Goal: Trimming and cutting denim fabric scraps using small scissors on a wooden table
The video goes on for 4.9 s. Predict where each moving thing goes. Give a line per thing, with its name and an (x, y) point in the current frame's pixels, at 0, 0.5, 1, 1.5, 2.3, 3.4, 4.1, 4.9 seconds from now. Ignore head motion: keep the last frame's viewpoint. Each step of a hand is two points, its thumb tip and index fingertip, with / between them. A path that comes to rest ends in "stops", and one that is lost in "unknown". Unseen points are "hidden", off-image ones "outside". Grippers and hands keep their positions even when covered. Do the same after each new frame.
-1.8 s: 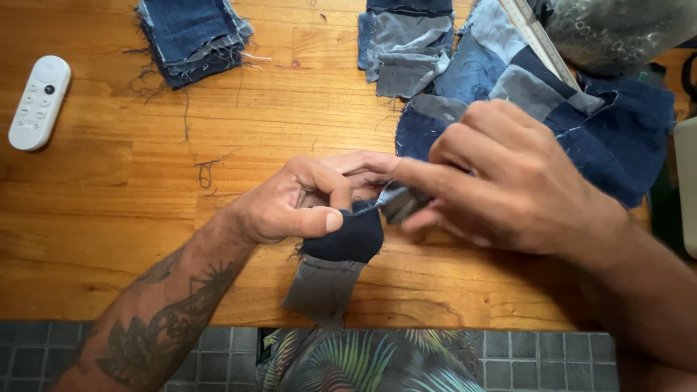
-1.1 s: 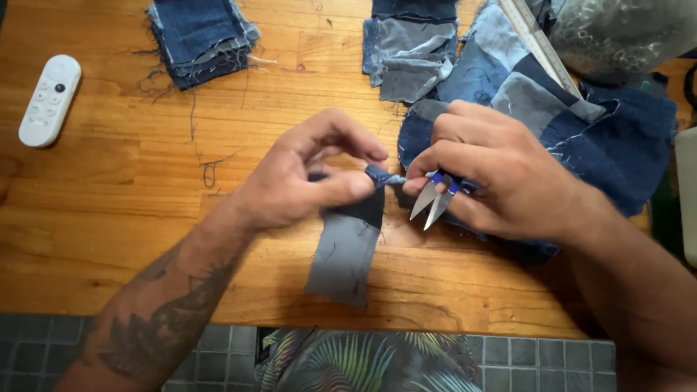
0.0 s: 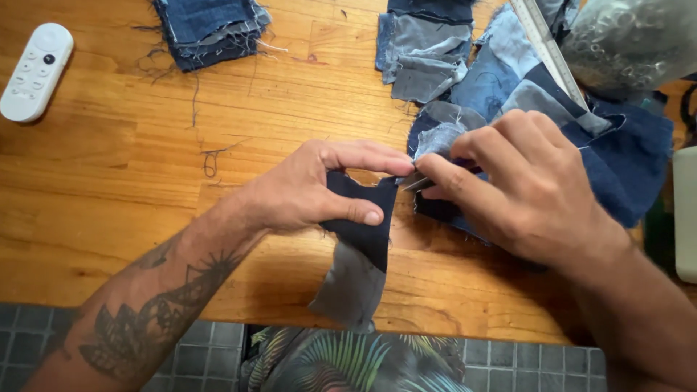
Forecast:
blue-handled thread snips: (418, 181) (447, 172) (441, 174) (458, 171) (459, 177) (459, 177) (456, 180) (497, 138)
navy and grey denim strip: (357, 248) (357, 252) (357, 253) (356, 255) (359, 259) (352, 257) (351, 260) (335, 250)
blue denim square with pale reverse: (436, 142) (430, 149) (430, 152) (432, 150) (439, 152) (454, 148) (458, 148) (442, 153)
left hand: (382, 222)/(409, 171) (381, 227)/(406, 177) (381, 229)/(405, 180) (380, 232)/(408, 176) (375, 234)/(406, 175) (364, 237)/(399, 172) (364, 242)/(403, 171) (345, 235)/(398, 146)
right hand: (420, 187)/(424, 156) (414, 181)/(411, 159) (433, 172)/(406, 162) (426, 184)/(418, 161) (439, 171)/(420, 161) (454, 164)/(426, 157) (447, 168)/(428, 167) (438, 160)/(447, 152)

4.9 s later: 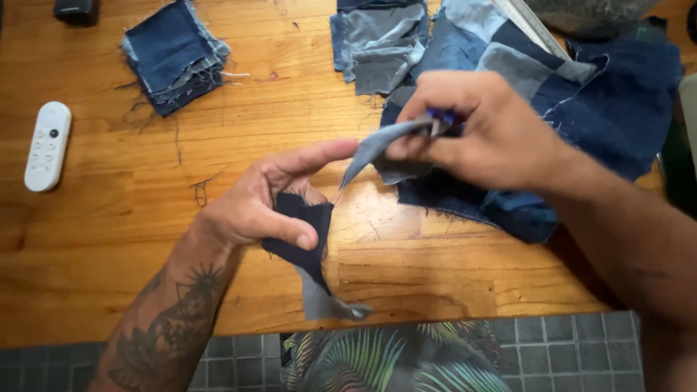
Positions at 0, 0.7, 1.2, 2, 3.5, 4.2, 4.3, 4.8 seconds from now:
blue-handled thread snips: (441, 121) (409, 76) outside (204, 61) (235, 110) (238, 100) (232, 92) (347, 149)
navy and grey denim strip: (307, 259) (300, 224) stops
blue denim square with pale reverse: (387, 148) (340, 161) outside (170, 47) (206, 48) stops
left hand: (312, 244)/(354, 147) (302, 142)/(299, 128) (82, 13)/outside (182, 82)/(122, 17) (188, 110)/(182, 104) (109, 178)/(111, 178) (144, 173)/(140, 146) (231, 218)/(198, 243)
right hand: (389, 154)/(396, 145) (336, 135)/(325, 102) outside (185, 51)/(184, 3) (252, 103)/(199, 83) (248, 89)/(200, 65) (255, 86)/(201, 62) (365, 151)/(324, 143)

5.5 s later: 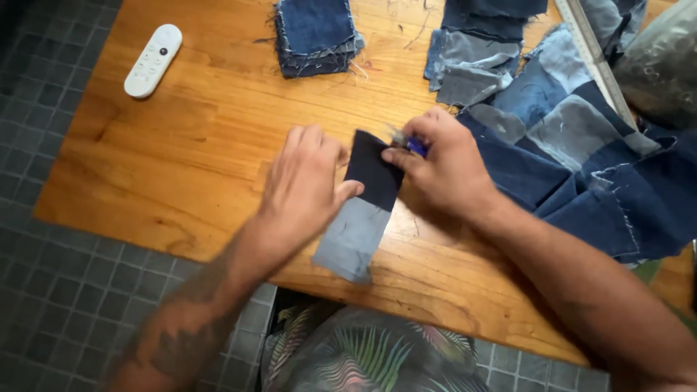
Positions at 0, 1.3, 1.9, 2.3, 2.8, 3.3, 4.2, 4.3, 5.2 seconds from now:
blue-handled thread snips: (409, 143) (478, 206) (455, 291) (466, 279) (444, 267) (478, 255) (461, 256) (470, 258) (454, 281)
navy and grey denim strip: (364, 204) (400, 213) (397, 248) (405, 245) (392, 254) (410, 267) (409, 209) (403, 203) (392, 199)
left hand: (358, 190)/(340, 163) (377, 196)/(398, 171) (358, 255)/(383, 269) (425, 274)/(430, 255) (407, 226)/(385, 231) (399, 244)/(405, 227) (403, 237)/(405, 260) (408, 232)/(387, 249) (416, 229)/(401, 233)
right hand: (387, 155)/(402, 137) (422, 236)/(430, 216) (436, 274)/(421, 251) (428, 274)/(439, 255) (406, 271)/(422, 246) (441, 248)/(434, 249) (426, 260)/(447, 255) (435, 256)/(449, 259) (458, 278)/(430, 275)

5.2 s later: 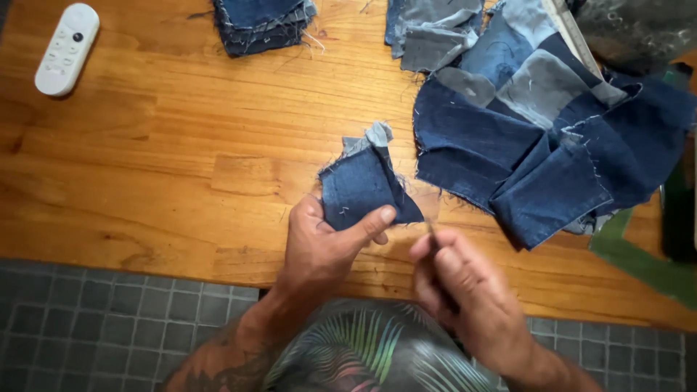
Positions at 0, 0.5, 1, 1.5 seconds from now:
blue-handled thread snips: (438, 259) (418, 248) (430, 242) (419, 231)
left hand: (393, 209)/(378, 215) (397, 221)/(386, 203) (401, 233)/(407, 212) (398, 221)/(397, 208)
right hand: (442, 255)/(413, 256) (425, 236)/(396, 265) (440, 231)/(426, 272) (428, 234)/(408, 267)

